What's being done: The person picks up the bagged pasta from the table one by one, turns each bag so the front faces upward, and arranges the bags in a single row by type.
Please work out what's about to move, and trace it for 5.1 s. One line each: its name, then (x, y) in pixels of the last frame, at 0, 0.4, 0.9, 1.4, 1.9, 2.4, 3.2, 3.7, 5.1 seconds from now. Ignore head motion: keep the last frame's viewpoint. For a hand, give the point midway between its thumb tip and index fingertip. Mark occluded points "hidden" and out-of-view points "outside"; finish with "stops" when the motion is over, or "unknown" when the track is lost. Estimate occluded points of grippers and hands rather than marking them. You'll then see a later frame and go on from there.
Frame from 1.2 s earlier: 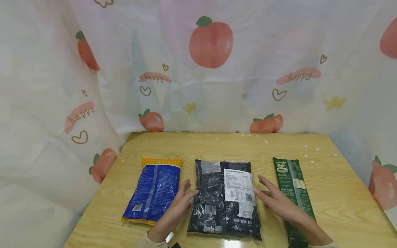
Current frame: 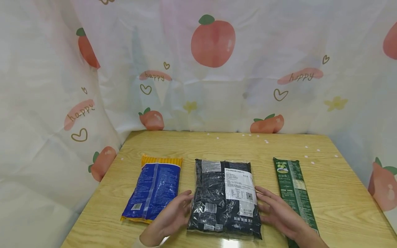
black penne pasta bag: (225, 198) (226, 201) (225, 200) (225, 198) (226, 197) (226, 197) (226, 199) (226, 199) (244, 197)
left hand: (198, 192) (202, 194) (202, 196) (207, 199) (209, 198) (208, 198) (196, 191) (213, 193) (228, 195)
right hand: (263, 189) (263, 190) (262, 191) (260, 190) (261, 189) (263, 191) (260, 191) (260, 191) (272, 183)

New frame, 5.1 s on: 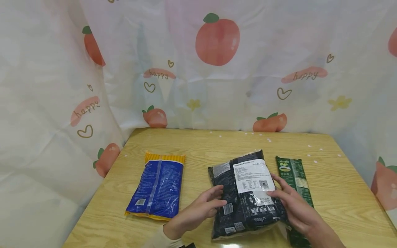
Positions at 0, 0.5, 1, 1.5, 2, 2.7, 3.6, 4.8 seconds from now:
black penne pasta bag: (246, 194) (253, 193) (255, 191) (253, 190) (255, 188) (251, 186) (236, 188) (224, 198)
left hand: (231, 192) (238, 189) (241, 187) (241, 186) (245, 184) (244, 183) (228, 183) (225, 191)
right hand: (274, 181) (280, 179) (279, 176) (276, 174) (274, 173) (261, 172) (235, 175) (211, 188)

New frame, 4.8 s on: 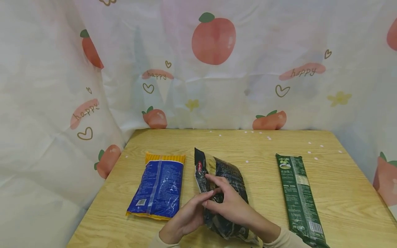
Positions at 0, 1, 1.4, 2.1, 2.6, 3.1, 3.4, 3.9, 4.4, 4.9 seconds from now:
left hand: (224, 190) (217, 204) (215, 203) (211, 197) (205, 195) (203, 196) (204, 195) (204, 198) (211, 198) (214, 199)
right hand: (211, 187) (238, 179) (251, 178) (254, 187) (251, 185) (249, 183) (247, 181) (244, 183) (247, 181) (251, 180)

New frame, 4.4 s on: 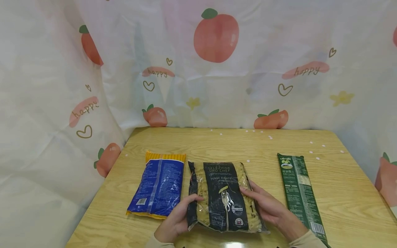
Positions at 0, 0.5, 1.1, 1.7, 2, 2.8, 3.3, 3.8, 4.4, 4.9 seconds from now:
black penne pasta bag: (223, 196) (225, 196) (228, 189) (230, 178) (230, 172) (230, 160) stops
left hand: (212, 197) (215, 198) (214, 188) (216, 176) (216, 170) (215, 160) (216, 157) (215, 157) (211, 154) (199, 160)
right hand: (248, 181) (253, 180) (259, 178) (259, 169) (258, 163) (256, 153) (255, 150) (260, 151) (267, 150) (255, 152)

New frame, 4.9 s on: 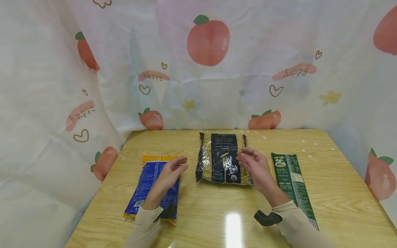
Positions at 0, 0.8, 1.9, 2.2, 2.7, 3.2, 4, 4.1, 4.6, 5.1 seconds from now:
blue and yellow pasta bag: (154, 188) (154, 188) (154, 188) (157, 188) (159, 188) (160, 189) (163, 192) stops
left hand: (195, 161) (168, 171) (146, 180) (147, 181) (144, 185) (143, 187) (150, 192) (151, 192) stops
right hand: (248, 151) (209, 177) (195, 192) (193, 192) (191, 190) (191, 189) stops

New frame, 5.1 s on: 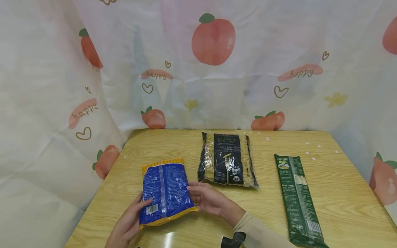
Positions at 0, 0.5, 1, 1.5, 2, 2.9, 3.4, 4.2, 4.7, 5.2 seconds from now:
blue and yellow pasta bag: (165, 192) (165, 191) (166, 191) (167, 191) (168, 192) (168, 192) (169, 192) (172, 190) stops
left hand: (156, 192) (157, 195) (158, 194) (158, 194) (158, 195) (154, 187) (160, 189) (165, 191) stops
right hand: (193, 186) (194, 188) (193, 189) (194, 186) (193, 188) (194, 187) (193, 186) (193, 181) (192, 177) (185, 176)

